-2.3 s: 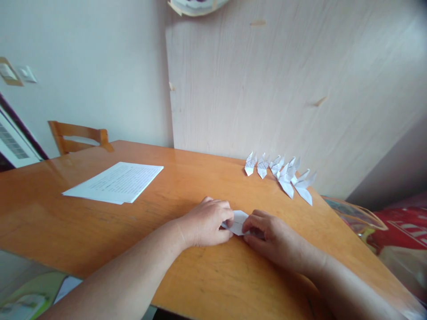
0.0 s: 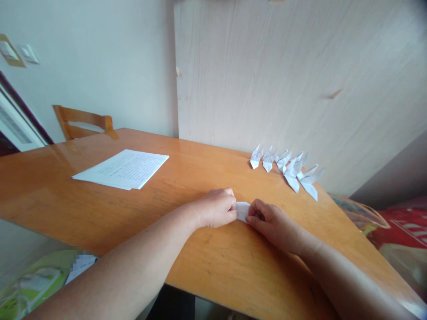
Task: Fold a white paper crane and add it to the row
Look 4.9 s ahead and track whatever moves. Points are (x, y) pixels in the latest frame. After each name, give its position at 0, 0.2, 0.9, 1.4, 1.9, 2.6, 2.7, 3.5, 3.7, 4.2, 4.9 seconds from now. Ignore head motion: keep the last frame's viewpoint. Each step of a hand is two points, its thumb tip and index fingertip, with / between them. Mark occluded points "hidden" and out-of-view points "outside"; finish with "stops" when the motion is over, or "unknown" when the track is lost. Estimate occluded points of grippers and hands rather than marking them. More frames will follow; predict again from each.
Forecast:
white folded paper crane piece: (242, 211) (242, 211) (242, 211) (244, 214) (245, 213) (247, 214) (248, 214) (250, 215) (250, 215) (248, 213) (251, 215)
left hand: (234, 211)/(230, 217) (235, 211)/(230, 216) (232, 213)/(231, 214) (232, 212)/(242, 215) (238, 215)/(244, 218) (242, 217)/(245, 218) (240, 216)/(245, 218) (238, 217)/(245, 218) (239, 217)/(246, 218) stops
right hand: (250, 218)/(253, 221) (250, 218)/(254, 221) (250, 219)/(254, 219) (250, 220)/(253, 220) (249, 220)/(253, 220) (252, 222)/(256, 220) (253, 223)/(258, 221) (268, 227)/(263, 223) (261, 223)/(263, 223) (250, 221)/(257, 220) (264, 229)/(260, 220)

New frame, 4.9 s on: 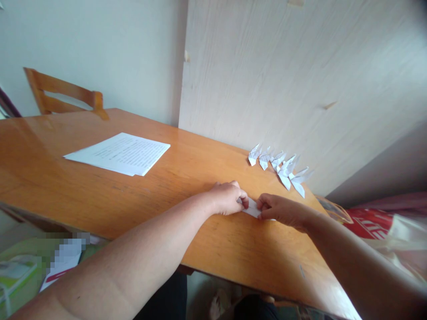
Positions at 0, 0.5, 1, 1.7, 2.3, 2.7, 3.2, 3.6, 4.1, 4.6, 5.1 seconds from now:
white folded paper crane piece: (252, 207) (251, 206) (243, 204) (238, 201) (237, 199) (237, 198) (237, 202) (238, 200) (240, 202) (243, 203) (245, 205)
left hand: (244, 208)/(247, 209) (239, 205)/(247, 210) (232, 204)/(241, 206) (226, 203)/(226, 206) (228, 204)/(229, 205) (228, 206)/(228, 205) (226, 202)/(229, 202) (235, 206)/(230, 199) stops
right hand: (262, 219)/(259, 212) (261, 211)/(259, 209) (247, 214)/(249, 211) (243, 212)/(247, 212) (238, 207)/(247, 213) (234, 205)/(246, 213) (242, 210)/(247, 211) (240, 209)/(246, 210) (247, 213)/(251, 211) (254, 216)/(261, 214) (266, 220)/(266, 217)

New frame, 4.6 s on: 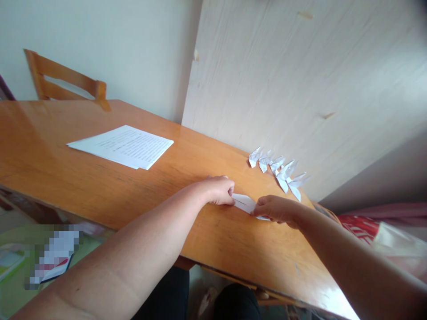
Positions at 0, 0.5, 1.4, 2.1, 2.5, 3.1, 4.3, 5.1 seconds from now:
white folded paper crane piece: (244, 203) (245, 204) (249, 219) (248, 207) (248, 205) (241, 206) stops
left hand: (235, 206)/(229, 199) (234, 204)/(229, 200) (235, 200)/(236, 203) (250, 226)/(245, 211) (237, 210)/(244, 207) (237, 209)/(243, 204) (237, 206)/(237, 209) (236, 202)/(235, 209)
right hand: (253, 216)/(260, 214) (265, 220)/(264, 217) (256, 216)/(255, 201) (261, 216)/(256, 207) (261, 195)/(257, 193) (250, 205)/(246, 207) (252, 215)/(249, 215) (250, 207)/(250, 210)

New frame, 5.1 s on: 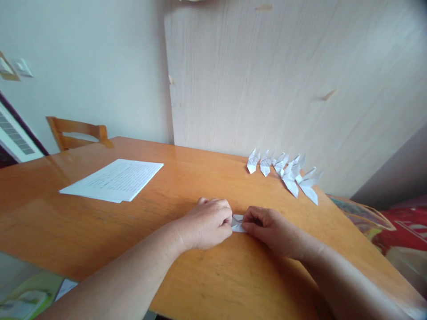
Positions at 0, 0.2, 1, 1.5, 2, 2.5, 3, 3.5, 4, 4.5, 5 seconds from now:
left hand: (227, 223)/(226, 232) (229, 221)/(227, 228) (232, 224)/(227, 227) (233, 224)/(227, 226) (236, 225)/(237, 219) (234, 225)/(238, 219) (234, 224)/(238, 218) (235, 225)/(238, 218) (238, 225)/(236, 222) (219, 226)/(236, 219) (218, 228)/(235, 219)
right hand: (246, 226)/(247, 230) (245, 225)/(246, 229) (245, 226)/(246, 228) (247, 228)/(246, 229) (248, 228)/(250, 226) (253, 230)/(258, 228) (263, 232)/(260, 227) (270, 231)/(263, 227) (245, 225)/(243, 226) (245, 230)/(241, 226) (240, 228)/(241, 226)

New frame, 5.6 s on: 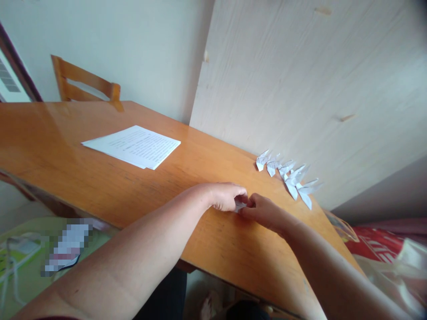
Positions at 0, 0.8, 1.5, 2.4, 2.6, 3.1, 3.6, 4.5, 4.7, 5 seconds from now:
white folded paper crane piece: (240, 204) (241, 205) (243, 209) (248, 210) (249, 211) (252, 211) (255, 210) (256, 206) (251, 198) (246, 171)
left hand: (236, 212)/(246, 206) (234, 212)/(246, 206) (242, 212)/(246, 205) (239, 214)/(245, 210) (238, 214)/(245, 211) (237, 213)/(244, 210) (237, 210)/(244, 207) (246, 214)/(246, 199) (243, 203)/(244, 192) (243, 179)/(238, 175)
right hand: (242, 212)/(248, 211) (239, 211)/(248, 211) (247, 210)/(250, 211) (256, 217)/(260, 215) (261, 219)/(265, 217) (272, 223)/(272, 218) (279, 214)/(281, 213) (293, 181)/(292, 182) (294, 181)/(291, 184) (278, 180)/(269, 187)

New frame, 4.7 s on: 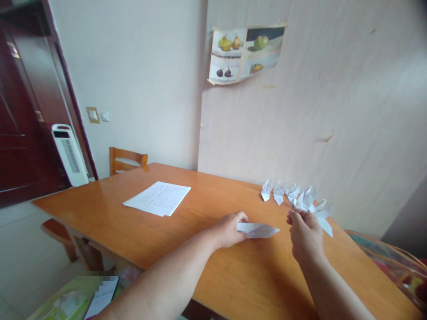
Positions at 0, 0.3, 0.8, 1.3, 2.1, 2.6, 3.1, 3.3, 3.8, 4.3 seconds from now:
white folded paper crane piece: (256, 230) (246, 204) (258, 216) (258, 215) (259, 211) stops
left hand: (249, 236)/(249, 224) (244, 212)/(240, 209) (264, 215)/(258, 216) (260, 211)/(256, 215) (260, 208)/(256, 212) (263, 209)/(259, 212) (263, 210)/(259, 213) (263, 210)/(259, 213) (262, 212)/(256, 209) (261, 213)/(254, 211)
right hand: (291, 207)/(292, 209) (274, 208)/(272, 215) (265, 211)/(264, 219) (267, 211)/(264, 222) (267, 211)/(266, 218) (265, 211)/(268, 219) stops

